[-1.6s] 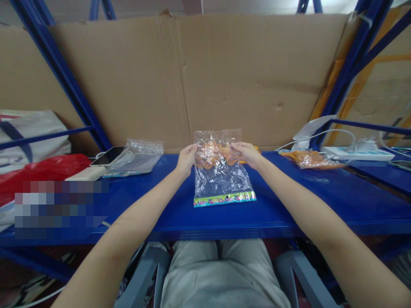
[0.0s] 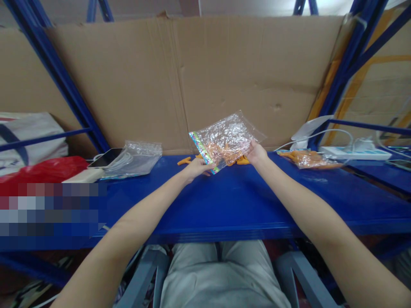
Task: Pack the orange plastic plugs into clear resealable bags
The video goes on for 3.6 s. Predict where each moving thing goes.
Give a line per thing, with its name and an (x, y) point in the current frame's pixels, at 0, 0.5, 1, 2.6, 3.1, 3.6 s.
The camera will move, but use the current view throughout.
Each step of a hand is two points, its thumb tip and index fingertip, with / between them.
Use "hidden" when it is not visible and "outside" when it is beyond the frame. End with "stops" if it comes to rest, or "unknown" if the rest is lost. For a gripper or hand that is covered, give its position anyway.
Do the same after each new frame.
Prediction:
clear resealable bag with colorful header: (227, 141) (235, 144) (229, 148) hidden (134, 158) (134, 158)
orange plastic plug: (184, 161) (184, 161) (184, 161) (184, 161) (193, 163) hidden
left hand: (219, 166)/(215, 167) (217, 168)/(207, 141) (212, 168)/(231, 161) unknown
right hand: (250, 139)/(248, 139) (257, 140)/(254, 137) (252, 134)/(248, 135) (229, 165)/(224, 163) (230, 163)/(226, 163) (265, 149)/(262, 146)

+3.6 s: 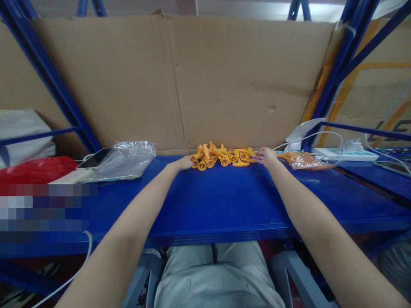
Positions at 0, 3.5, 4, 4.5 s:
clear resealable bag with colorful header: (304, 161) (227, 144) (234, 150) (233, 147)
bunch of orange plastic plugs: (301, 161) (226, 144) (235, 149) (233, 146)
right hand: (260, 150)/(257, 147) (245, 120)/(251, 128) (248, 135)/(254, 140) (248, 139)/(244, 141)

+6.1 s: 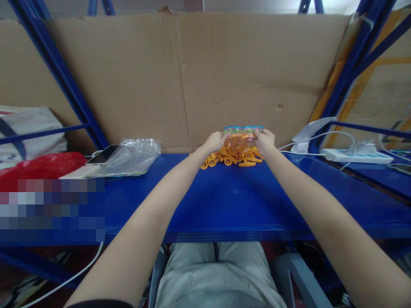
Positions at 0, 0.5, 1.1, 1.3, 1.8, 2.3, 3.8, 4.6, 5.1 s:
clear resealable bag with colorful header: (242, 139) (243, 131) (243, 132) (244, 129) (240, 125) (234, 121) (220, 142) (220, 153) (217, 153)
bunch of orange plastic plugs: (240, 143) (239, 135) (240, 139) (240, 140) (236, 145) (235, 155) hidden hidden hidden
left hand: (229, 134)/(224, 144) (228, 121)/(230, 127) (228, 130)/(231, 129) (228, 125)/(232, 123) (223, 114)/(225, 119) (219, 110)/(217, 115) (198, 155)/(204, 157) (204, 149)/(201, 152) (199, 142)/(197, 150)
right hand: (255, 129)/(256, 130) (257, 118)/(258, 119) (258, 117)/(258, 118) (259, 110)/(259, 113) (250, 120)/(253, 121) (238, 133)/(242, 128) (249, 132)/(238, 145) (235, 147)/(237, 151) (231, 150)/(236, 154)

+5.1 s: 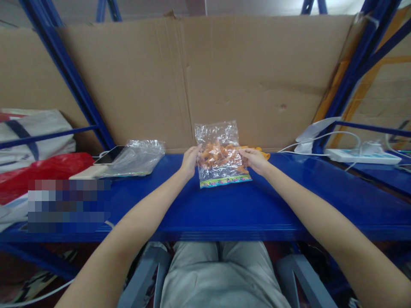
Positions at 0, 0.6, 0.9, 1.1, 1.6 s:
clear resealable bag with colorful header: (220, 154) (216, 165) (218, 168) (221, 161) (239, 137)
left hand: (203, 143)/(201, 150) (191, 142)/(197, 147) (198, 145)/(199, 148) (201, 143)/(205, 150) (214, 150)/(215, 158)
right hand: (235, 151)/(239, 154) (231, 161)/(237, 161) (231, 156)/(236, 158) (235, 151)/(241, 155) (244, 146)/(246, 147)

